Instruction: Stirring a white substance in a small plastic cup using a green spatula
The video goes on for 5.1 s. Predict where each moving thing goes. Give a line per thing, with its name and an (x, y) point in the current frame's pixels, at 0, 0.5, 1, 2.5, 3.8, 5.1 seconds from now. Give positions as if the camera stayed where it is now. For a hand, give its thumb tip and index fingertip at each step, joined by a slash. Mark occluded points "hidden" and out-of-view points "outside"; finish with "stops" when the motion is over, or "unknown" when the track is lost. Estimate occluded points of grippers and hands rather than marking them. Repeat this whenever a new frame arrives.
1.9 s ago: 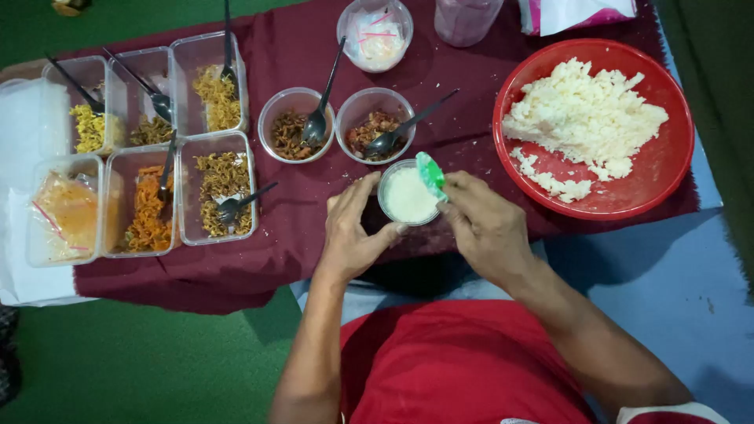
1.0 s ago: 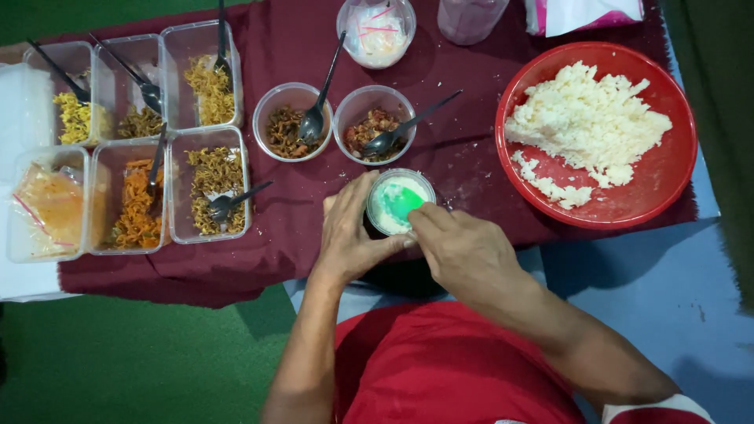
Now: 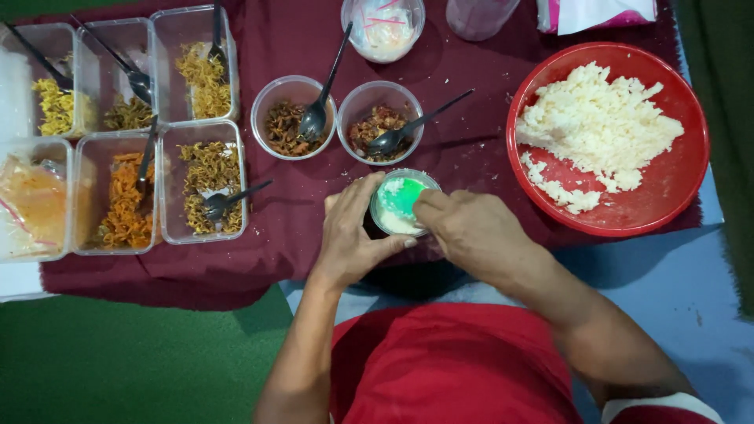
right hand: (432, 222)/(428, 220) (429, 221)/(423, 221) (433, 226)/(424, 218) (438, 216)/(435, 219) (432, 241)/(425, 230) (432, 221)/(420, 215)

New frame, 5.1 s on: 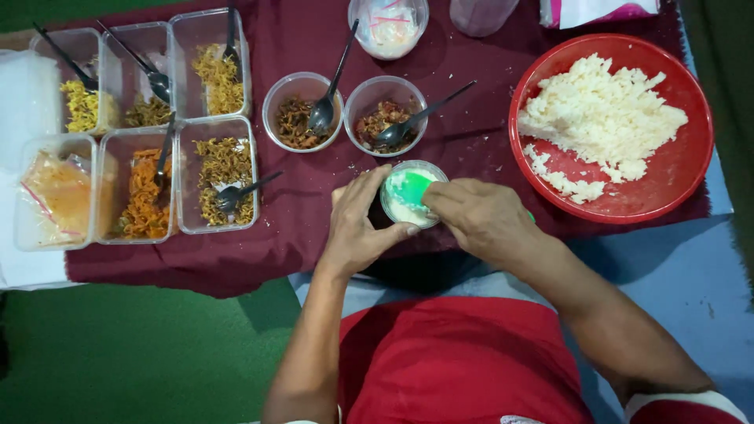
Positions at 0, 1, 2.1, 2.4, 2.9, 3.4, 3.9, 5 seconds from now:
right hand: (436, 212)/(424, 206) (445, 220)/(433, 209) (449, 210)/(444, 213) (442, 223)/(430, 210) stops

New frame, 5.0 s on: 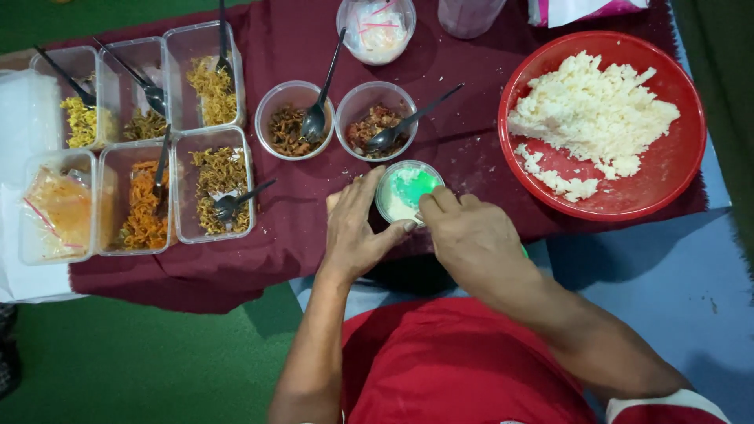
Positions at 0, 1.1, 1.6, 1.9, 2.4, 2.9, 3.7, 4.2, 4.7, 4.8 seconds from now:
left hand: (415, 227)/(383, 168) (414, 229)/(389, 173) (425, 250)/(394, 169) (423, 249)/(391, 167) (421, 241)/(393, 170) stops

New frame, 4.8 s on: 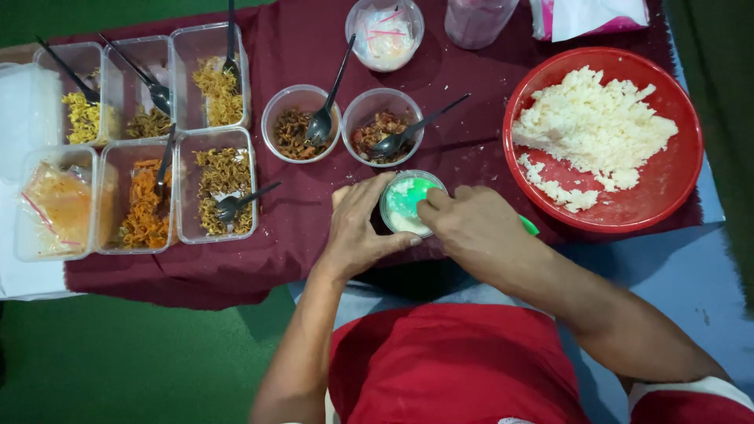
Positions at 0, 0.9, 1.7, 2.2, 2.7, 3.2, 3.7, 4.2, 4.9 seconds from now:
green plastic spatula: (424, 197) (423, 201) (435, 206) (434, 198) (430, 189) (430, 193) (449, 188) (436, 203) (435, 191)
left hand: (422, 243)/(395, 176) (413, 231)/(385, 168) (420, 243)/(391, 172) (424, 237)/(396, 171) (419, 233)/(395, 172) (414, 225)/(389, 168) (418, 228)/(390, 168) (436, 247)/(397, 168) (438, 226)/(402, 169)
right hand: (443, 224)/(430, 219) (436, 222)/(425, 212) (444, 222)/(435, 211) (443, 224)/(436, 213) (452, 211)/(438, 212) (445, 213)/(442, 214) (456, 211)/(448, 198) (444, 234)/(439, 222) (440, 221)/(441, 215)

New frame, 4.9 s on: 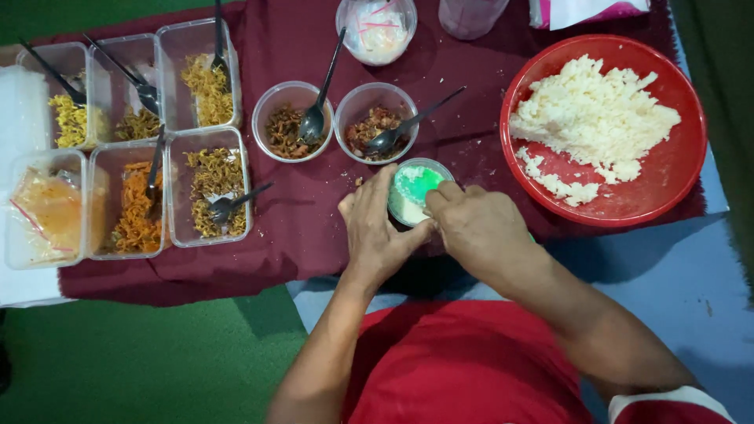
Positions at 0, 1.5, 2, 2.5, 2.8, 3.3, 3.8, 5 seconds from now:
small clear plastic cup of white rice: (419, 193) (419, 197) (420, 196) (418, 195) (416, 193) (417, 198) (418, 211) (418, 202)
left hand: (435, 223)/(397, 166) (443, 240)/(393, 169) (433, 227)/(393, 171) (438, 226)/(395, 170) (440, 226)/(395, 168) (439, 232)/(392, 166) (444, 259)/(395, 170) (432, 231)/(396, 172)

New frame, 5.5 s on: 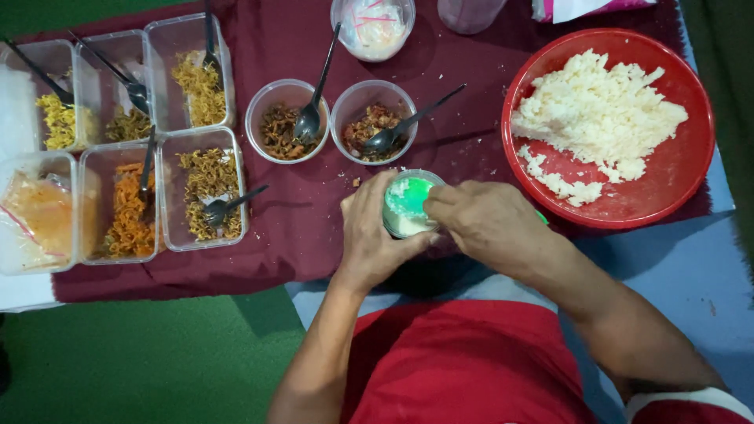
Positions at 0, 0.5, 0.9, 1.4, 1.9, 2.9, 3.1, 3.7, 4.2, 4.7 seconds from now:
green plastic spatula: (424, 196) (428, 208) (442, 197) (427, 197) (425, 192) (445, 198) (433, 202) (427, 191) (426, 201) (441, 198)

